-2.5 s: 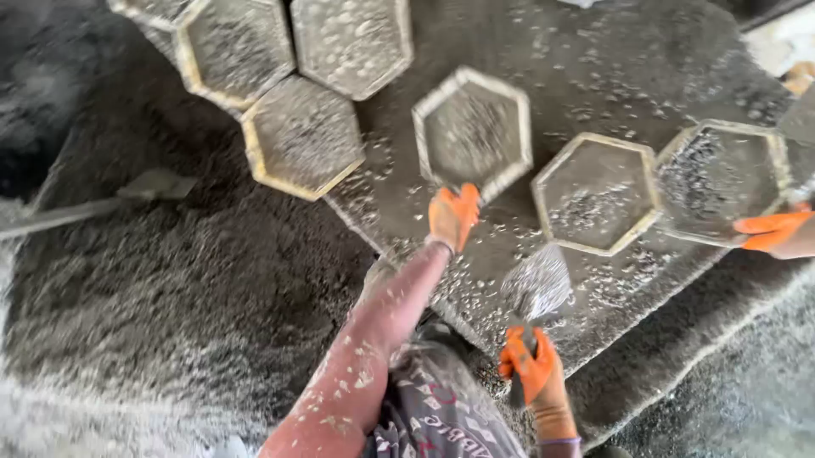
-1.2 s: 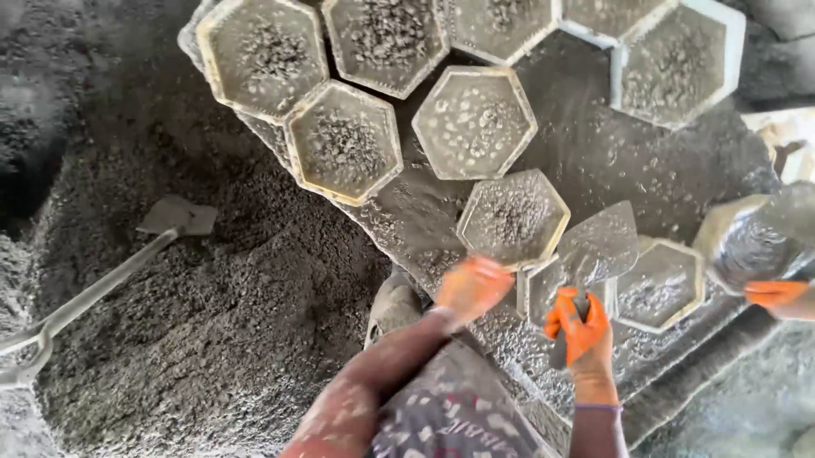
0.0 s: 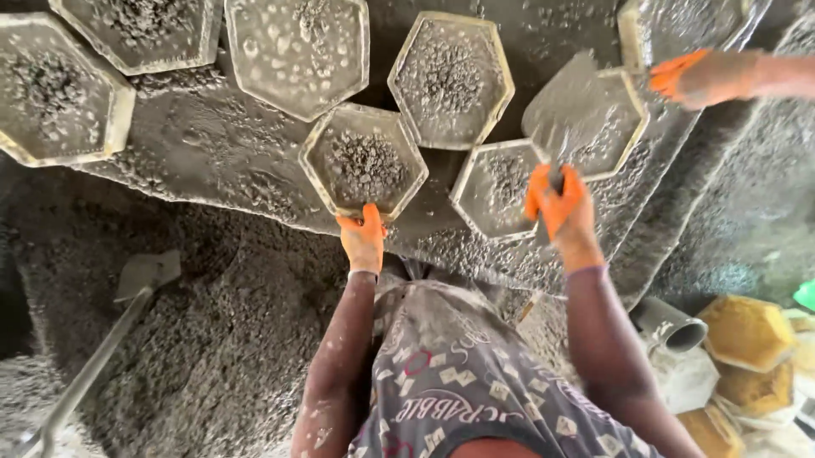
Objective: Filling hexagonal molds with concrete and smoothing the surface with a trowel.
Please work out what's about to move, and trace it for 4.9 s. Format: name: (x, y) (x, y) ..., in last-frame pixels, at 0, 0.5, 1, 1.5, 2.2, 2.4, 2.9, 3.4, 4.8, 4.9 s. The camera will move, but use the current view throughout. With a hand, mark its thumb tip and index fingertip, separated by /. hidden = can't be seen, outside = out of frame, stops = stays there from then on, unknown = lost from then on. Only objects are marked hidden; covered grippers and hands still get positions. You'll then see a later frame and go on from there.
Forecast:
metal trowel: (564, 117) (507, 7) (450, 82) (570, 175) (553, 174) (526, 175) (470, 98) outside outside (403, 11)
small yellowish hexagonal mold: (363, 163) (377, 112) stops
left hand: (366, 206)/(357, 212) (460, 75)/(425, 35) (454, 73)/(438, 38) (522, 159)/(530, 136) (382, 235)/(377, 220) (316, 258)/(305, 246) (347, 99)/(317, 74) (353, 1)/outside (237, 181)/(221, 171) (262, 132)/(238, 117)
right hand: (534, 175)/(535, 179) (504, 60)/(516, 64) (450, 136)/(456, 139) (547, 216)/(560, 217) (547, 213)/(560, 225) (516, 208)/(510, 214) (462, 148)/(463, 155) (386, 16)/(399, 11) (389, 80)/(390, 68) (405, 60)/(419, 83)

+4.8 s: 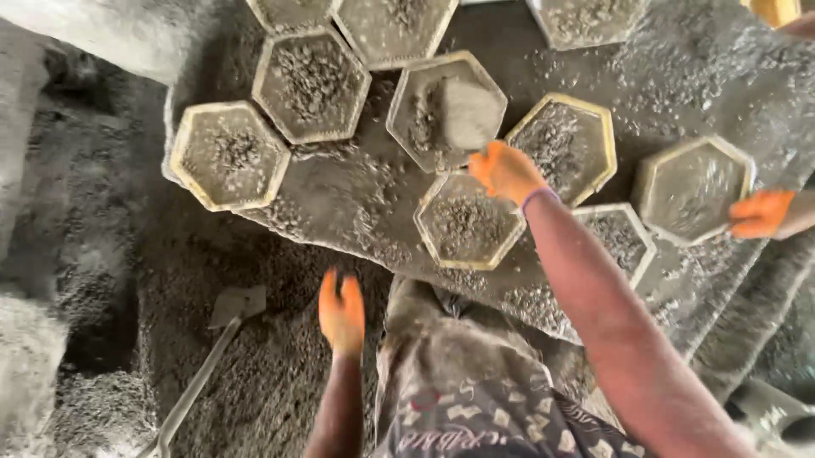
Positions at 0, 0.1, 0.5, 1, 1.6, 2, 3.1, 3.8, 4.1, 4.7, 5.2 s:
metal trowel: (469, 117) (498, 125) (613, 164) (638, 168) (602, 268) (630, 217) (620, 270) (655, 223) (635, 227) (624, 140) (551, 153)
small white hexagonal mold: (611, 248) (611, 248) (611, 248) (611, 248) (611, 248) (581, 188) (631, 210) (739, 183) stops
large gray hexagonal mold: (443, 112) (443, 112) (447, 124) (452, 118) (491, 84) (549, 36) (547, 122) (639, 129) stops
left hand: (348, 280)/(331, 269) (372, 235)/(348, 222) (403, 135)/(376, 120) (399, 135)/(396, 124) (441, 121)/(433, 116) (520, 118)/(512, 120) (489, 160)/(473, 160) (615, 232)/(622, 195) (618, 223)/(630, 192) (553, 113)/(558, 89) (430, 206)/(411, 189)
right hand: (484, 181)/(485, 172) (502, 165)/(513, 182) (602, 201)/(602, 215) (630, 220)/(624, 220) (576, 267)/(579, 269) (598, 223)/(609, 228) (571, 261)/(574, 267) (619, 256)/(630, 262) (604, 261)/(612, 264) (596, 189)/(608, 193) (552, 186)/(539, 201)

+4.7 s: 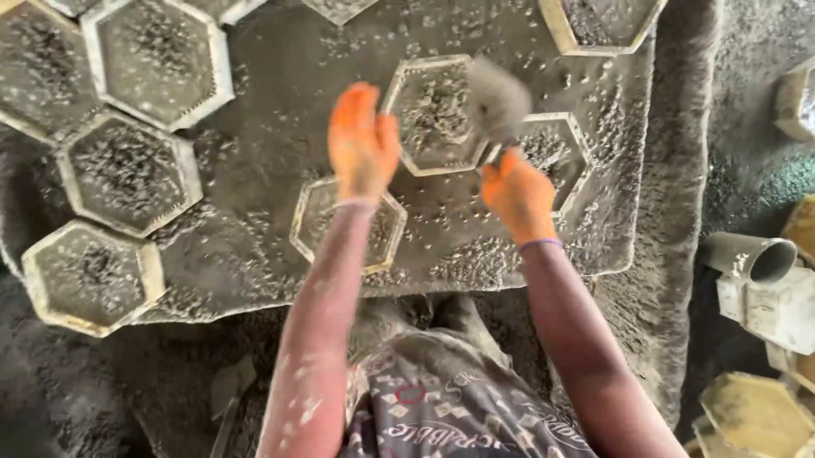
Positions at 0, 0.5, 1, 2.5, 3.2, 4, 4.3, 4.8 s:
metal trowel: (498, 107) (435, 140) (537, 199) (544, 285) (442, 208) (419, 217) (375, 177) (391, 212)
large gray hexagonal mold: (439, 114) (439, 114) (456, 104) (514, 98) stops
white hexagonal mold: (341, 8) (341, 8) (341, 8) outside (354, 208) (328, 217) (328, 217) (353, 204)
left hand: (384, 114)/(374, 90) (323, 232)/(299, 221) (398, 112)/(384, 99) outside (373, 253)/(382, 264) (393, 224)/(378, 193) (344, 161)/(318, 135) (313, 204)/(310, 209)
right hand: (484, 168)/(501, 167) (444, 175)/(440, 192) (516, 223)/(521, 228) (521, 334)/(525, 331) (442, 254)/(455, 265) (410, 266)/(427, 268) (383, 221)/(404, 216) (379, 254)/(395, 263)

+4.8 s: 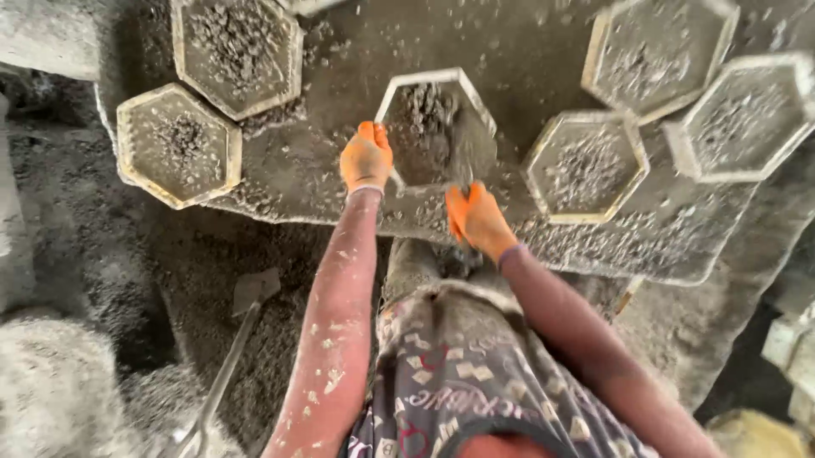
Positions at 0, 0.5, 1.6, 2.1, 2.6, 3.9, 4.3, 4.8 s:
metal trowel: (470, 148) (502, 107) (442, 139) (432, 144) (449, 177) outside (676, 250) (645, 247)
white hexagonal mold: (433, 130) (429, 130) (450, 137) (450, 137) (440, 166) (664, 144) stops
large white hexagonal mold: (317, 20) (317, 20) (317, 20) (317, 20) (317, 20) (317, 20) outside (534, 33)
left hand: (379, 124)/(373, 128) (400, 194)/(406, 190) (378, 229)/(381, 221) (385, 216)/(384, 205) (403, 196)/(396, 193) outside outside (510, 144)/(501, 141)
right hand: (449, 189)/(459, 202) (493, 167)/(511, 165) (442, 180)/(452, 199) (446, 216)/(448, 201) (456, 208)/(467, 218) (779, 165)/(777, 189) (650, 290)/(656, 282) (624, 282)/(634, 283)

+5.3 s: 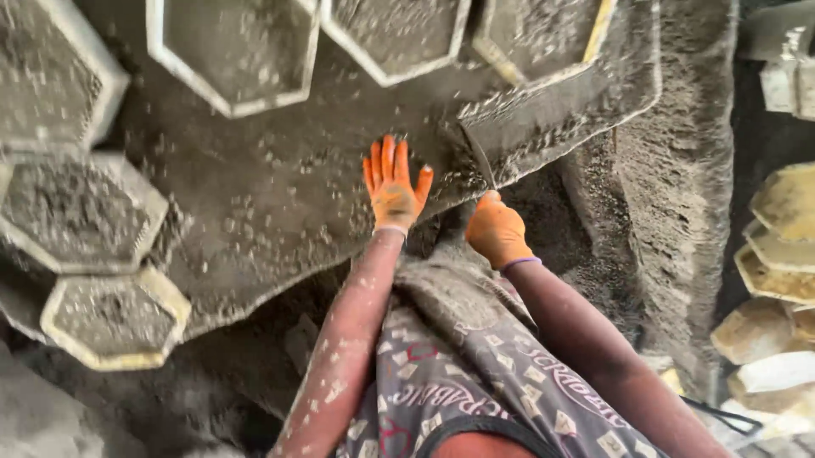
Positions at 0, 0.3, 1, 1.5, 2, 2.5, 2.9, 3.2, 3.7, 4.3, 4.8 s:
metal trowel: (479, 158) (455, 173) (492, 118) (478, 140) (474, 136) (388, 109) outside outside (390, 68) (369, 96) (307, 11)
left hand: (424, 167)/(397, 138) (425, 180)/(402, 150) (408, 172)/(378, 153) (409, 153)/(382, 133) (408, 127)/(388, 100) (388, 111)/(371, 87) (355, 122)/(329, 100) (318, 122)/(286, 122) (307, 104)/(266, 103) (352, 61)/(320, 38) (307, 70)/(282, 48)
right hand: (476, 215)/(492, 205) (471, 220)/(488, 212) (510, 181)/(524, 171) (487, 189)/(504, 177) (494, 185)/(491, 182) (408, 166)/(412, 170) (408, 2)/(424, 14) (486, 7)/(478, 33) (411, 104)/(426, 110) (388, 115)/(391, 114) (365, 71)/(365, 69)

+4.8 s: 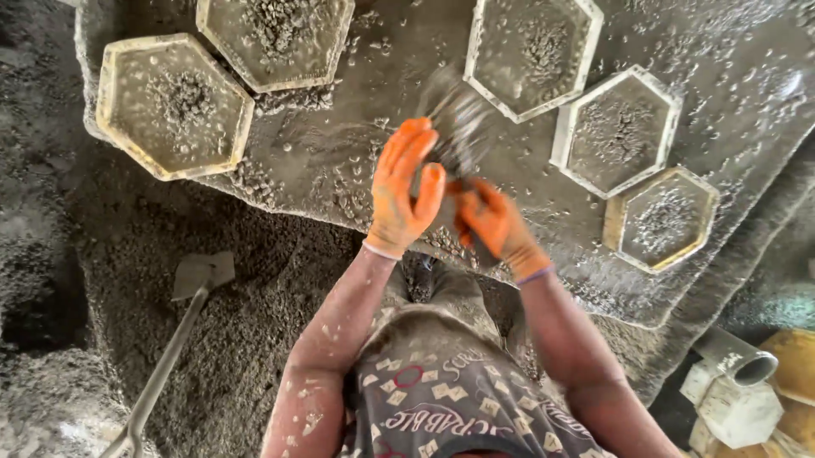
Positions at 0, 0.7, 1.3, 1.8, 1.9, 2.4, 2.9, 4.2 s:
metal trowel: (453, 125) (493, 187) (323, 172) (352, 142) (416, 120) (583, 64) (562, 51) (645, 243)
large white hexagonal mold: (532, 48) (532, 48) (532, 48) (532, 48) (532, 48) (532, 48) (532, 48) (753, 107)
left hand: (438, 167)/(435, 137) (319, 179)/(296, 162) (313, 162)/(298, 136) (274, 190)/(271, 160) (302, 198)/(301, 174) (353, 221)/(350, 209) (432, 190)/(426, 173) (564, 171)/(554, 181)
right hand: (460, 196)/(452, 190) (486, 225)/(484, 234) (322, 209)/(331, 220) (364, 208)/(358, 209) (414, 189)/(409, 190) (566, 109)/(559, 120) (539, 84)/(528, 117) (617, 271)/(599, 273)

